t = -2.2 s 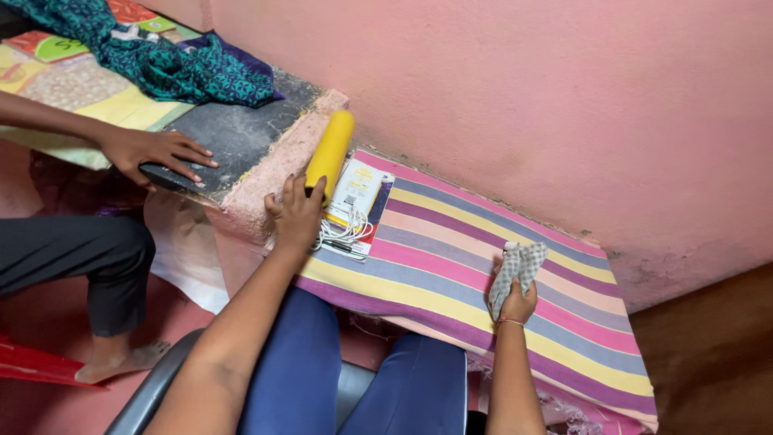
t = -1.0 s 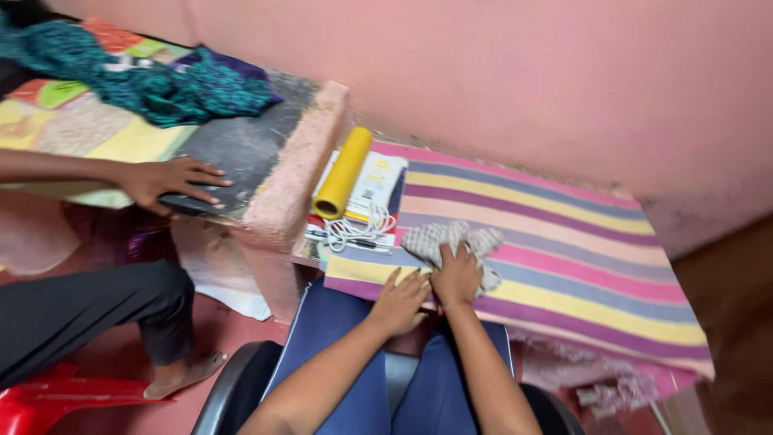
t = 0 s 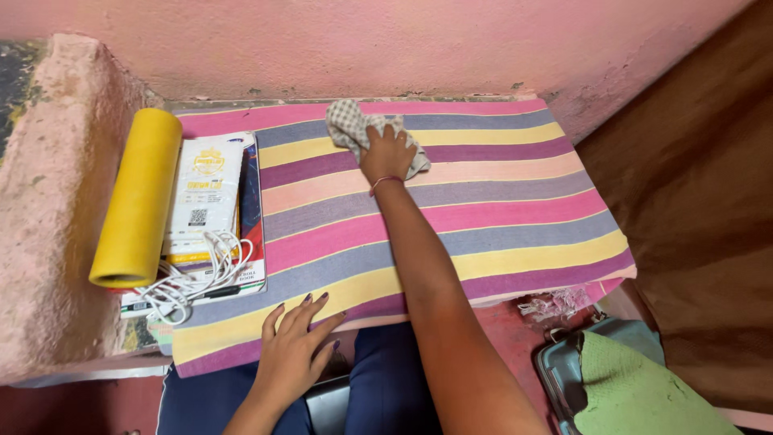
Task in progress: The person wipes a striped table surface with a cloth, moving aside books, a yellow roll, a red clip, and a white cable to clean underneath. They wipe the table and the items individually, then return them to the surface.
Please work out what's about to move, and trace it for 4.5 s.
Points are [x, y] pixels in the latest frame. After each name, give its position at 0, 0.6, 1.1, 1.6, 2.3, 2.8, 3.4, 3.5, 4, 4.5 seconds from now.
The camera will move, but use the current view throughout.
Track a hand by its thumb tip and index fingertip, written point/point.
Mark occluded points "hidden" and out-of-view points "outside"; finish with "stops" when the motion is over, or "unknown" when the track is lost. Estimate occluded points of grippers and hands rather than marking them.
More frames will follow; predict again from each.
checkered cloth: [368, 133] [494, 143] [560, 223] [459, 254] [355, 305] [375, 310] [461, 246] [473, 240] [339, 300] [405, 253]
yellow roll: [138, 199] [138, 199] [138, 199] [138, 199] [138, 199] [149, 212] [367, 274] [359, 281] [369, 281] [377, 299]
left hand: [331, 347]/[341, 316] [335, 357]/[345, 309] [338, 350]/[351, 311] [344, 338]/[334, 306] [143, 302]/[135, 288] [127, 267]/[134, 279] [312, 329]/[319, 335] [316, 331]/[322, 339] [353, 347]/[341, 353] [351, 355]/[337, 331]
right hand: [362, 152]/[370, 130] [490, 151]/[498, 140] [538, 235]/[559, 223] [451, 262]/[456, 231] [377, 317]/[356, 293] [377, 328]/[363, 304] [455, 249]/[466, 228] [465, 246]/[480, 227] [341, 299]/[336, 273] [399, 243]/[411, 215]

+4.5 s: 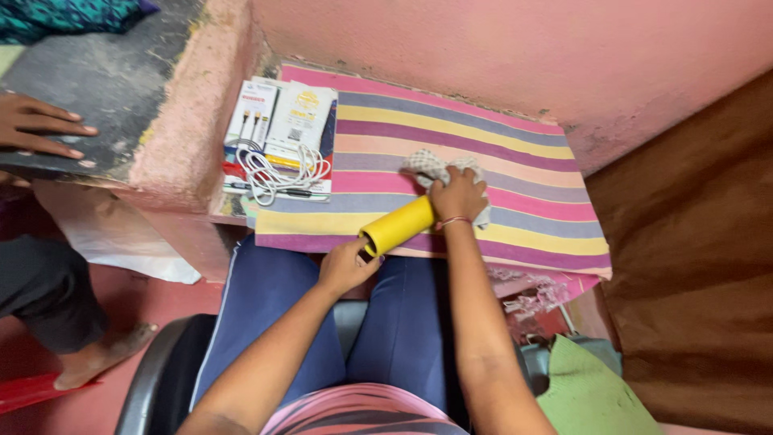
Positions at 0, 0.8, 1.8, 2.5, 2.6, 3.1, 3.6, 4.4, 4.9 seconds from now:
checkered cloth: [444, 179] [466, 209] [469, 210] [469, 210] [469, 210] [469, 210] [469, 210] [479, 230] [479, 228]
yellow roll: [411, 220] [416, 233] [352, 179] [439, 220] [513, 181] [573, 193] [583, 198] stops
white cable: [280, 172] [280, 172] [280, 172] [280, 172] [280, 172] [280, 172] [280, 172] [292, 172] [379, 218]
left hand: [379, 262]/[370, 245] [371, 250]/[362, 244] [291, 208]/[308, 202] [318, 223]/[302, 208] [320, 223]/[304, 208] [325, 232]/[328, 218] [308, 207]/[287, 180] [288, 191]/[291, 179] [366, 234]/[374, 223]
right hand: [435, 184]/[447, 168] [456, 224]/[470, 208] [472, 181]/[499, 169] [477, 261]/[479, 235] [532, 238]/[544, 221] [563, 229]/[591, 211] [477, 182]/[512, 152] [422, 207]/[430, 193] [434, 207]/[439, 181]

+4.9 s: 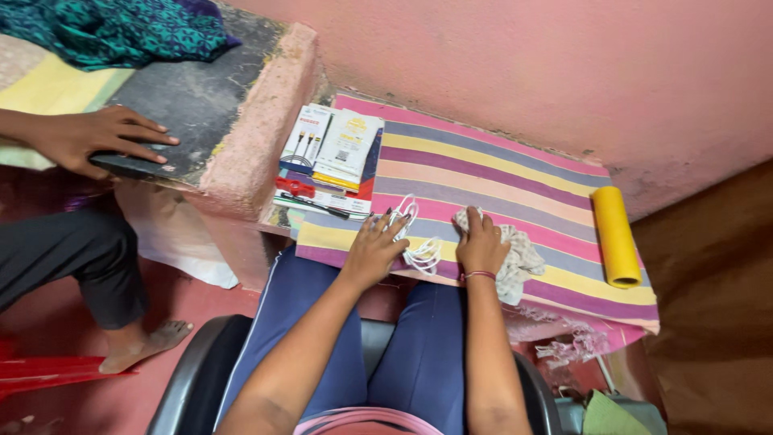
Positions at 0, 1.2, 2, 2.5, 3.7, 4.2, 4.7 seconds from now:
checkered cloth: [507, 254] [472, 223] [386, 219] [446, 217] [446, 225] stops
white cable: [411, 236] [409, 235] [390, 227] [378, 222] [588, 228] [594, 261] [609, 269]
left hand: [397, 251]/[406, 241] [396, 263]/[410, 242] [361, 224]/[365, 212] [348, 219]/[360, 217] [359, 223]/[371, 229] [362, 224]/[369, 229] [365, 228]/[371, 230]
right hand: [464, 232]/[471, 208] [477, 229]/[465, 212] [383, 252]/[383, 221] [430, 230]/[452, 216] [575, 240]/[598, 225] [555, 275]/[557, 276] [564, 277]/[578, 277]

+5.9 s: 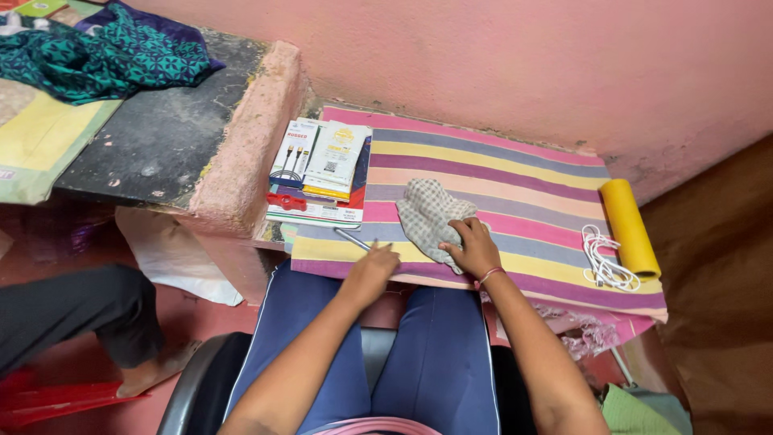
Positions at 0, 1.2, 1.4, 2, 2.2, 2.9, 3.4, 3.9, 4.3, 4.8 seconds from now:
checkered cloth: [432, 217] [405, 229] [425, 222] [402, 225] [410, 230] [426, 222] stops
black pen: [355, 240] [375, 256] [393, 252] [374, 256] [366, 255] [371, 244] [571, 217] [561, 227] [559, 219] [563, 233]
red clip: [287, 202] [287, 202] [287, 202] [287, 202] [287, 202] [287, 202] [287, 202] [287, 202] [291, 198] [322, 214]
left hand: [389, 267]/[396, 262] [378, 260]/[376, 252] [380, 260]/[378, 250] [377, 262]/[373, 247] [377, 259]/[372, 253] [349, 236]/[355, 245] [366, 243]/[365, 234] [339, 226]/[314, 202] [326, 219]/[308, 200] [325, 230]/[312, 201]
right hand: [440, 248]/[449, 223] [411, 256]/[409, 233] [439, 239]/[440, 219] [421, 252]/[423, 232] [426, 247]/[426, 227] [405, 253]/[401, 228] [575, 243]/[577, 241] [545, 244]/[564, 227] [541, 244]/[560, 223] [490, 223]/[517, 197]

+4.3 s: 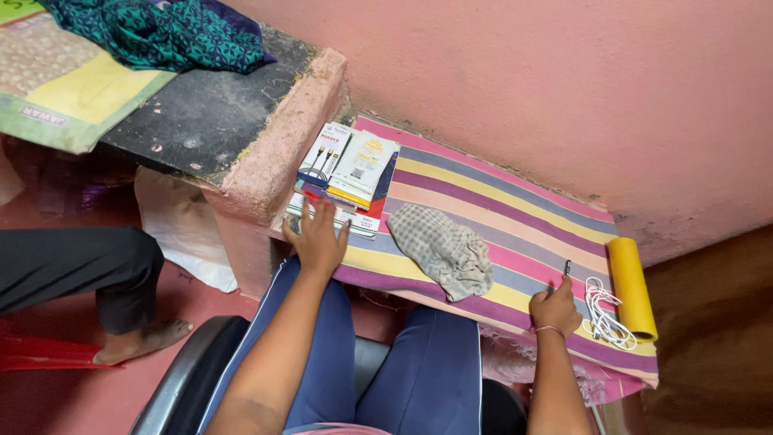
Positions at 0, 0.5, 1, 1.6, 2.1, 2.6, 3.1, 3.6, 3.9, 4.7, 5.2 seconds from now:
checkered cloth: [441, 249] [441, 249] [442, 243] [436, 250] [412, 266] [418, 267] [418, 267] [418, 267] [418, 267] [412, 267] [477, 252]
black pen: [565, 273] [566, 287] [566, 287] [566, 287] [566, 287] [566, 287] [566, 287] [588, 289] [593, 307] stops
red clip: [316, 199] [342, 221] [396, 257] [395, 258] [398, 256] [473, 242] [562, 288] [567, 294] [576, 303] [581, 318] [581, 318]
left hand: [345, 226]/[332, 205] [341, 236]/[335, 206] [390, 270]/[383, 258] [381, 257]/[377, 252] [383, 262]/[381, 251] [389, 271]/[388, 247] [389, 269]/[388, 247] [389, 269]/[387, 246] [389, 267]/[386, 246] [392, 273]/[401, 253] [388, 219]/[387, 187]
right hand: [545, 294]/[566, 276] [501, 263]/[531, 243] [451, 257]/[455, 243] [447, 263]/[449, 249] [406, 288]/[411, 271] [480, 257]/[483, 249] [552, 299]/[570, 295] [568, 308]/[575, 304] [580, 319]/[587, 316] [416, 287]/[431, 249] [482, 269]/[495, 253]

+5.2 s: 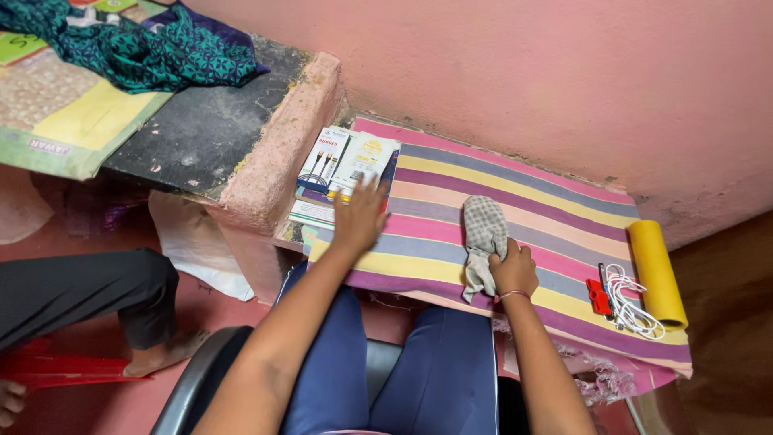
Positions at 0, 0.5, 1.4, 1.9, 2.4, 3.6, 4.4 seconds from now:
checkered cloth: [484, 239] [483, 242] [458, 245] [494, 239] [439, 247] [481, 249] [481, 249]
white packet with QR code: [365, 163] [393, 190] [419, 254] [414, 247] [398, 262] [406, 262] [574, 248]
white packet with QR code: hidden [365, 183] [384, 193] stops
left hand: [388, 214]/[384, 183] [395, 238]/[388, 214] [410, 288]/[420, 277] [375, 251]/[373, 244] [373, 252]/[368, 248] [353, 241]/[353, 233] [354, 239]/[356, 235]
right hand: [490, 256]/[504, 238] [490, 260]/[504, 242] [481, 263]/[473, 246] [512, 253]/[516, 237] [461, 261]/[452, 243] [447, 271]/[455, 274] [534, 278]/[546, 265]

